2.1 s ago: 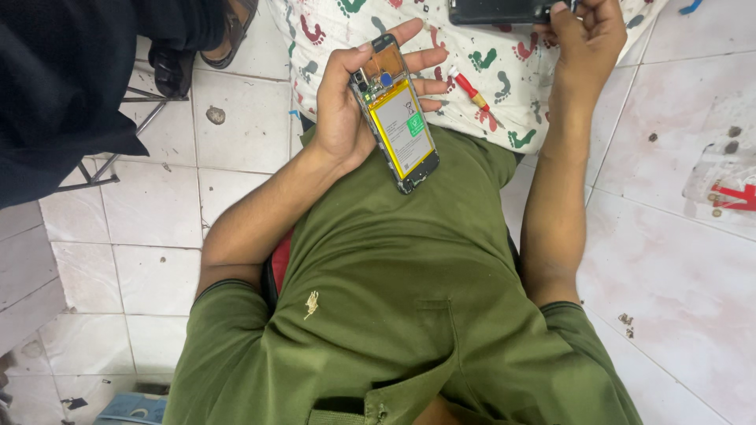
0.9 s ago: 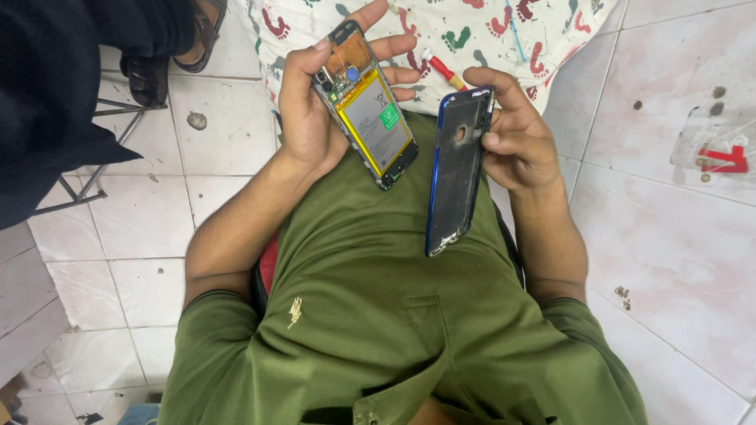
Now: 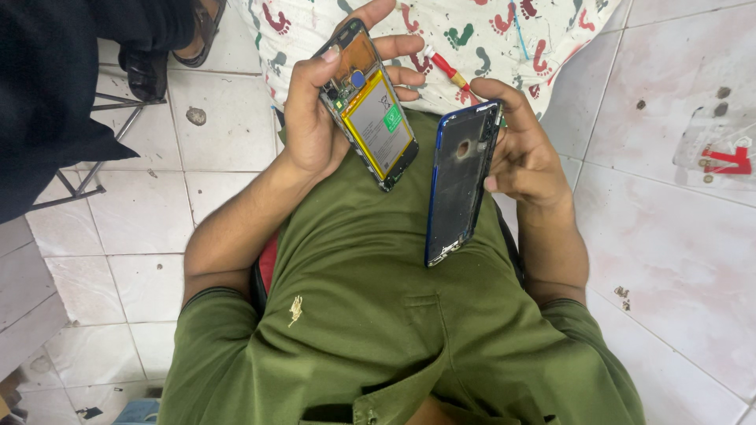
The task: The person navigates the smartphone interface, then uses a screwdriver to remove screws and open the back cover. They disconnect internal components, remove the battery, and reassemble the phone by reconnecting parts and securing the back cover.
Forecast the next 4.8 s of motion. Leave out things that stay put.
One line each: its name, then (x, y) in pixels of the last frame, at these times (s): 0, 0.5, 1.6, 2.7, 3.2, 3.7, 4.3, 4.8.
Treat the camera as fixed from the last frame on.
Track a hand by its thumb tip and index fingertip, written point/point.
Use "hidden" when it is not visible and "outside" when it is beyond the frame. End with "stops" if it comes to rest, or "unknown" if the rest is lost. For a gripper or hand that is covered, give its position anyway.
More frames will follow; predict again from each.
smartphone body with yellow-edged battery: (366, 106) (367, 105) (376, 108) (351, 102) (355, 90) (348, 86) (343, 81) (340, 83)
blue phone back cover: (462, 182) (461, 181) (422, 120) (403, 102) (403, 102) (400, 98) (398, 92) (395, 88)
left hand: (329, 58)/(387, 9) (329, 58)/(386, 13) (396, 66)/(433, 48) (361, 66)/(382, 40) (368, 85)/(377, 25) (363, 88)/(368, 21) (363, 90)/(365, 16) (360, 86)/(359, 24)
right hand: (495, 180)/(480, 82) (487, 173)/(472, 95) (456, 121)/(464, 15) (429, 154)/(445, 62) (435, 144)/(461, 65) (443, 136)/(461, 65) (445, 133)/(459, 68) (446, 124)/(461, 68)

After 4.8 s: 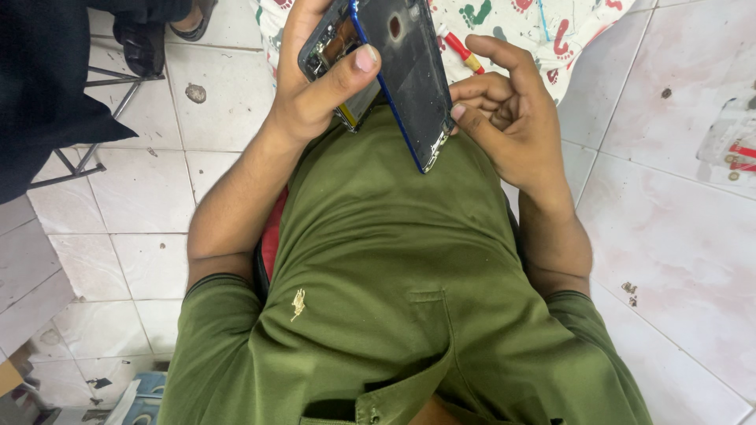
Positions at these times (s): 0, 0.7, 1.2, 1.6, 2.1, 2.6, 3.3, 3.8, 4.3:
smartphone body with yellow-edged battery: (345, 61) (344, 64) (344, 64) (334, 101) (335, 138) (346, 57) (376, 56) (380, 37) (379, 33)
blue phone back cover: (405, 68) (404, 75) (405, 79) (392, 111) (394, 136) (428, 62) (441, 70) (442, 85) (442, 84)
left hand: (366, 66)/outside (368, 71)/outside (369, 76)/outside (348, 92)/outside (348, 94)/(374, 31) (360, 9)/outside (409, 20)/outside (439, 47)/outside (437, 61)/outside
right hand: (459, 110)/(477, 47) (457, 121)/(485, 47) (457, 131)/(478, 52) (440, 159)/(428, 88) (426, 177)/(400, 138) (507, 56)/(436, 48) (491, 36)/(427, 18) (462, 21)/outside (470, 17)/outside

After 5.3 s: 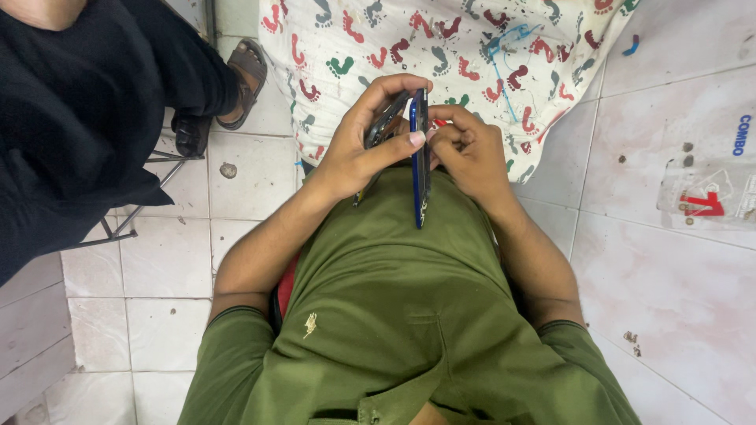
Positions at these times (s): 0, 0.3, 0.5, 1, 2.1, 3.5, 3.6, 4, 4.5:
smartphone body with yellow-edged battery: (380, 136) (380, 139) (377, 139) (370, 133) (425, 108) (425, 118) (422, 127) (421, 149) hidden
blue phone back cover: (421, 157) (419, 157) (419, 151) (426, 133) (436, 127) (429, 119) (425, 124) (424, 145) (481, 174)
left hand: (417, 137)/(423, 85) (414, 137)/(421, 82) (404, 134)/(415, 79) (354, 80)/(402, 62) (421, 102)/(407, 29) (441, 105)/(440, 36) (447, 103)/(450, 54) (448, 150)/(444, 131) (440, 223)/(460, 214)
right hand: (436, 136)/(425, 116) (435, 138)/(420, 121) (431, 148)/(413, 134) (433, 147)/(420, 116) (428, 141)/(430, 86) (425, 149)/(430, 96) (423, 156)/(427, 109) (430, 176)/(441, 148) (477, 184)/(479, 175)

